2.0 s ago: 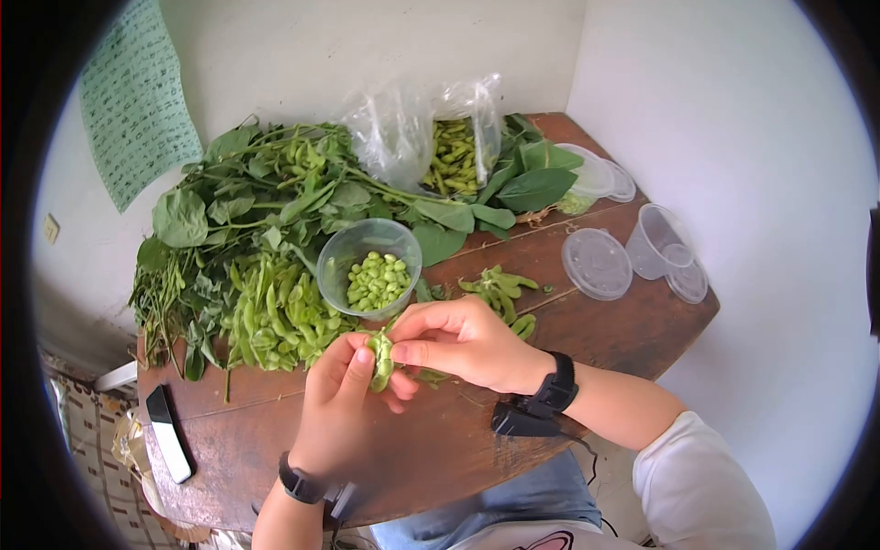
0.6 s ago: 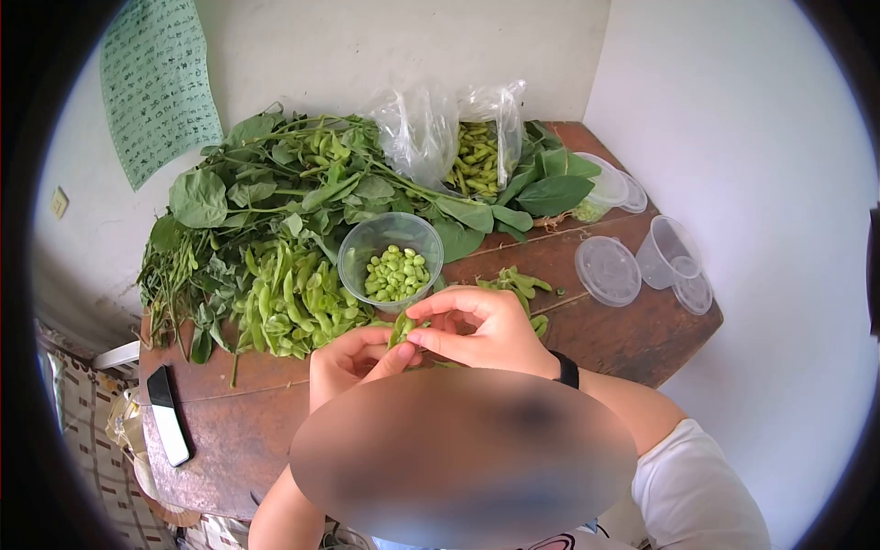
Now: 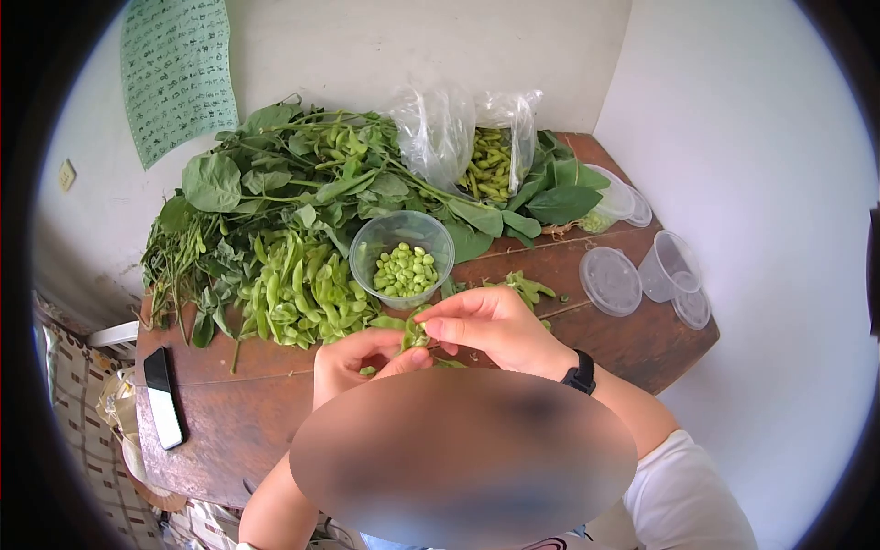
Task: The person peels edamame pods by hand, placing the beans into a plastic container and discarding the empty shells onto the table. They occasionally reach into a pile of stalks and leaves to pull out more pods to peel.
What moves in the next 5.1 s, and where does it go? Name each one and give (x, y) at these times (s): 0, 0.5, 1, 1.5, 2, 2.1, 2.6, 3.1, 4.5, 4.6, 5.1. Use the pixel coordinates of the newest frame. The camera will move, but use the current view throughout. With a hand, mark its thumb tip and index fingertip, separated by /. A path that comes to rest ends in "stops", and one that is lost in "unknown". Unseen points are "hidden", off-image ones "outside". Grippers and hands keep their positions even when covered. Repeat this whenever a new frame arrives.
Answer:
left hand: (419, 356)/(414, 344) (414, 341)/(415, 329) (407, 336)/(408, 329) (416, 343)/(418, 344) (412, 341)/(414, 342) (405, 337)/(407, 341) (407, 342)/(413, 335) (420, 354)/(424, 345) (411, 342)/(405, 319) (397, 334)/(400, 318) (384, 321)/(395, 317)
right hand: (435, 329)/(417, 321) (432, 313)/(417, 315) (433, 307)/(419, 317) (428, 259)/(418, 203) (438, 296)/(440, 262) (429, 319)/(428, 298) (427, 339)/(423, 320) (438, 349)/(439, 346) (468, 259)/(455, 240) (495, 231)/(479, 255) (518, 310)/(509, 295)

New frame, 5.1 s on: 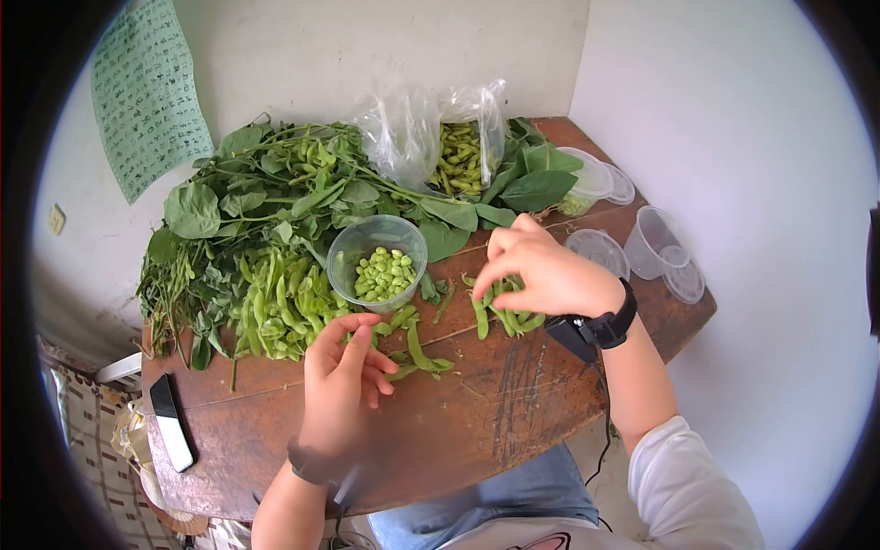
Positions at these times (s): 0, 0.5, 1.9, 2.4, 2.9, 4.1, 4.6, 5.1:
green edamame pod: (480, 316) (413, 348) (383, 330) (393, 331) (405, 333) (390, 334) (402, 338) (393, 332)
left hand: (363, 327)/(375, 322) (391, 340)/(405, 344) (390, 337)/(390, 325) (398, 348)/(394, 328) (406, 359)/(399, 333) (375, 345)/(371, 337) (379, 348)/(386, 342) (379, 339)/(369, 315)
right hand: (497, 303)/(486, 289) (434, 350)/(429, 331) (420, 325)/(414, 326) (431, 306)/(427, 303) (412, 336)/(400, 327) (424, 337)/(409, 326) (428, 342)/(415, 332) (413, 353)/(407, 327)

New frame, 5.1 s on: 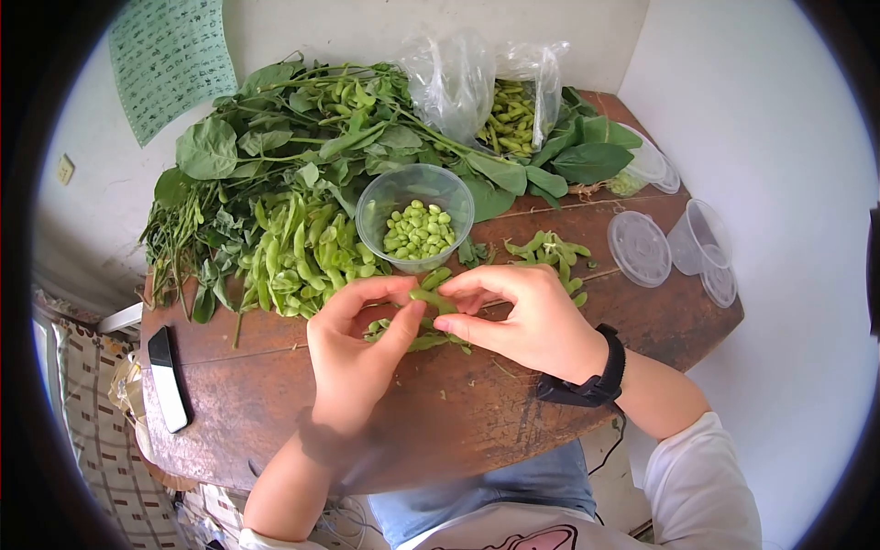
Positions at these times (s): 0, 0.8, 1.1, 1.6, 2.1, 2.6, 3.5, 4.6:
green edamame pod: (432, 298) (441, 330) (449, 332) (439, 316) (443, 312) (442, 315) (441, 314) (455, 334)
left hand: (412, 305)/(402, 276) (427, 328)/(413, 269) (429, 328)/(413, 261) (441, 324)/(431, 297) (436, 321)/(431, 299) (429, 312)/(432, 301) (438, 328)/(437, 305) (439, 338)/(445, 327)
right hand: (451, 324)/(446, 294) (453, 330)/(446, 330) (455, 321)/(452, 335) (451, 332)/(450, 319) (455, 332)/(457, 314) (451, 316)/(445, 314) (457, 331)/(462, 319) (461, 333)/(466, 331)

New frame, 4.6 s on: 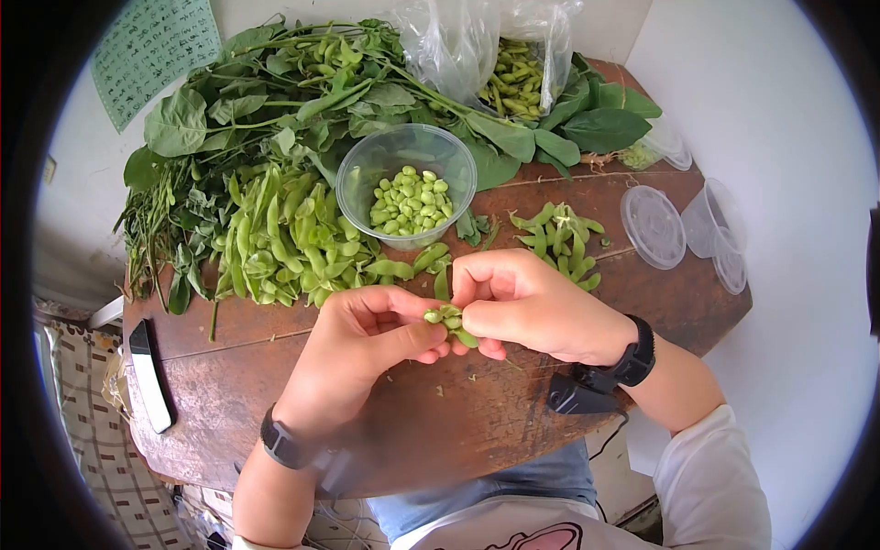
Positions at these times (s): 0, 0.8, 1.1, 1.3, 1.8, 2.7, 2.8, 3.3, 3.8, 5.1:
green edamame pod: (455, 324) (420, 289) (423, 282) (437, 290) (496, 240) (492, 246) (486, 245) hidden hidden (443, 301)
shelled green bean: (433, 316) (529, 437) (529, 437) (529, 437) (529, 437) (462, 297) (453, 277) (407, 180) hidden hidden
left hand: (436, 330)/(443, 316) (410, 288)/(426, 282) (403, 281)/(429, 277) (423, 295)/(447, 285) (426, 200)/(393, 152) (535, 451)/(552, 440) (527, 451)/(545, 443) (404, 193)/(408, 153) (441, 249)/(432, 279) (439, 316)/(433, 308)
right hand: (462, 324)/(469, 322) (477, 268)/(468, 260) (462, 317)/(453, 289) (450, 320)/(436, 290) (505, 242)/(487, 237) (502, 240)/(481, 243) (500, 239)/(479, 239) (552, 176)/(526, 190) (471, 313)/(479, 295) (459, 280)/(454, 275)

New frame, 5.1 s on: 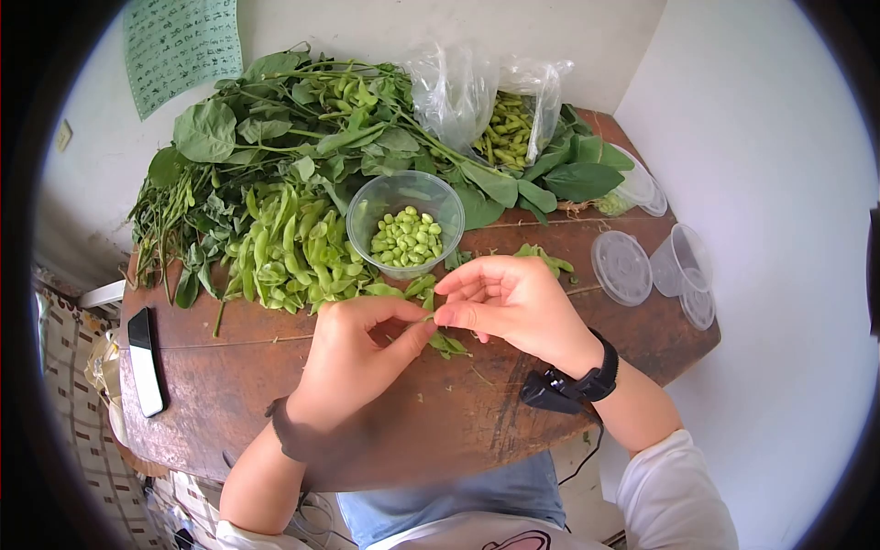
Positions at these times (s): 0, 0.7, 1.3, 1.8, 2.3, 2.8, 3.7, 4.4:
green edamame pod: (430, 318) (440, 349) (425, 303) (428, 300) (428, 299) (428, 307) hidden hidden
left hand: (426, 331)/(421, 324) (433, 342)/(438, 350) (422, 322)/(419, 324) (422, 313)/(422, 320) (414, 303)/(417, 307) (416, 318)/(416, 297) (392, 217)/(383, 199) (386, 275)/(423, 337)
right hand: (445, 301)/(441, 297) (452, 346)/(453, 340) (432, 308)/(415, 294) (439, 307)/(416, 295) (449, 299)/(419, 286) (443, 310)/(423, 302) (510, 275)/(466, 270) (551, 257)/(552, 246)

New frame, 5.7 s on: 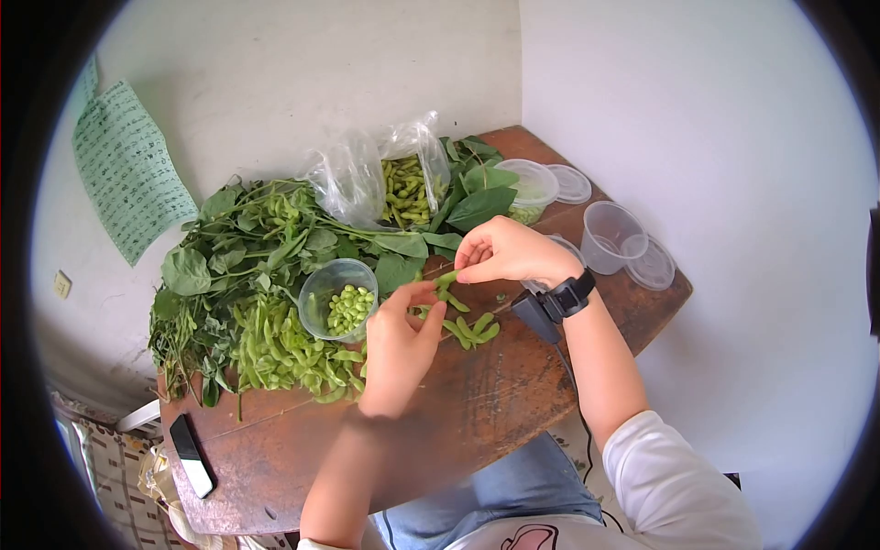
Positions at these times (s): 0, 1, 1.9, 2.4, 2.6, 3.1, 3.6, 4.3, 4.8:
green edamame pod: (447, 279) (375, 392) (321, 362) (357, 361) (353, 359) (360, 364) (362, 364) (359, 355) (359, 355)
left hand: (438, 309)/(429, 288) (368, 383)/(371, 387) (301, 353)/(318, 345) (354, 376)/(354, 354) (352, 373)/(351, 356) (351, 377)/(344, 367) (355, 377)/(350, 365) (357, 374)/(349, 349) (359, 377)/(348, 346)
right hand: (464, 280)/(468, 272) (369, 375)/(358, 365) (378, 367)/(368, 359) (374, 351)/(362, 346) (377, 358)/(364, 349) (379, 359)/(374, 351) (380, 366)/(378, 356) (377, 379)/(374, 372) (377, 376)/(374, 371)

